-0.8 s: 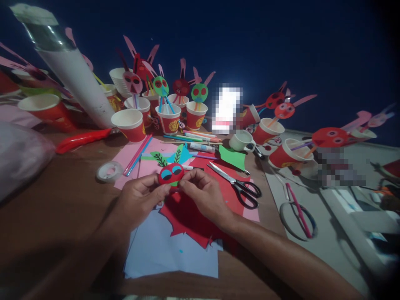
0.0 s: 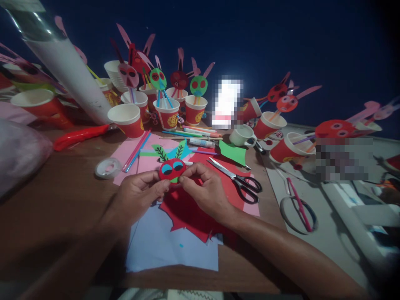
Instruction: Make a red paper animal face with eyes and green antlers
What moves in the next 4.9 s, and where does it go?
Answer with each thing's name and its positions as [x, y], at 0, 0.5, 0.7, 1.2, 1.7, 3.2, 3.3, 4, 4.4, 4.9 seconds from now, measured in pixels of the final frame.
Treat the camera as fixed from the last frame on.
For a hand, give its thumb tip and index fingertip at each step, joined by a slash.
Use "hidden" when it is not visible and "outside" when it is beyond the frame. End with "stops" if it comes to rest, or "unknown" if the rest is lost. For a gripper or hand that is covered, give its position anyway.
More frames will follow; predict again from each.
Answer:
right hand: [183, 178]/[185, 182] [184, 177]/[186, 181] [184, 178]/[186, 182] [183, 179]/[184, 183] [183, 179]/[184, 182] [184, 180]/[185, 183] [183, 180]/[184, 183] [189, 170]/[186, 169] [175, 180]/[176, 185] [175, 180]/[181, 188]

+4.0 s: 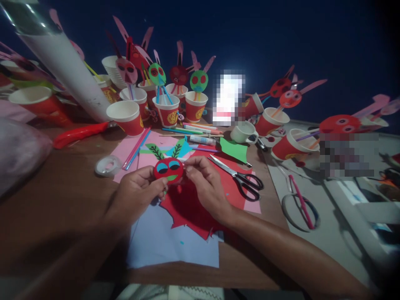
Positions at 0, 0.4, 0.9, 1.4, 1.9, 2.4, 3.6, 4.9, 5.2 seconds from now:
left hand: [168, 180]/[165, 181] [170, 182]/[167, 182] [170, 183]/[166, 187] [168, 179]/[163, 186] [165, 176]/[160, 184] [167, 179]/[161, 186] [160, 171]/[159, 178] [168, 178]/[165, 183] [170, 180]/[165, 185]
right hand: [189, 168]/[186, 167] [175, 178]/[176, 183] [174, 177]/[181, 186] [174, 175]/[180, 184] [184, 168]/[179, 188] [177, 175]/[183, 186] [189, 164]/[187, 175] [176, 176]/[178, 180] [175, 177]/[179, 184]

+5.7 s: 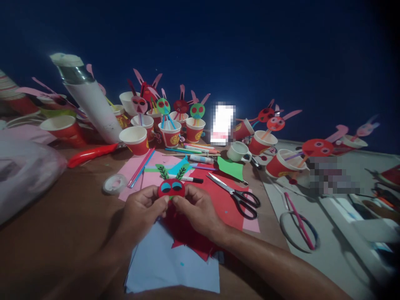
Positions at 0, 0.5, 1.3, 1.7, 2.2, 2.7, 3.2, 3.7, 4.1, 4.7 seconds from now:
red paper animal face with green antlers: [171, 190] [175, 188] [173, 189] [175, 188] [175, 187] [174, 187] [174, 186] stops
left hand: [170, 198]/[166, 204] [169, 195]/[168, 202] [169, 196]/[166, 204] [169, 195]/[163, 205] [169, 194]/[163, 205] [169, 195]/[163, 204] [168, 193]/[163, 202] stops
right hand: [175, 197]/[178, 204] [178, 194]/[181, 201] [177, 196]/[183, 203] [178, 195]/[184, 202] stops

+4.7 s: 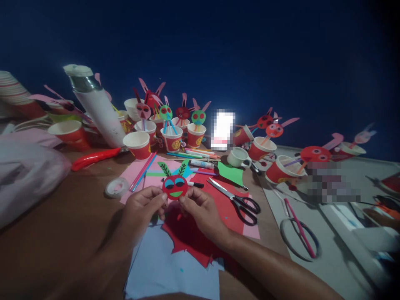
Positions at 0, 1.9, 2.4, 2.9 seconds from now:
red paper animal face with green antlers: [175, 187] [179, 182] [183, 179] [184, 185]
left hand: [167, 195]/[164, 201] [173, 187]/[165, 195] [175, 181]/[168, 188] [176, 188]/[167, 193]

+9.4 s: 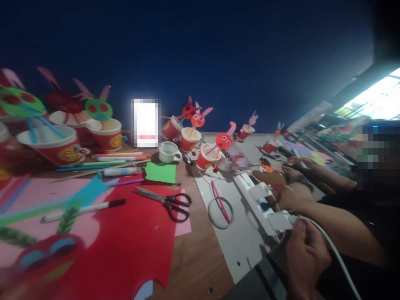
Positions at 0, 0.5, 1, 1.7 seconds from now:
red paper animal face with green antlers: hidden [69, 256] [81, 248] [81, 259]

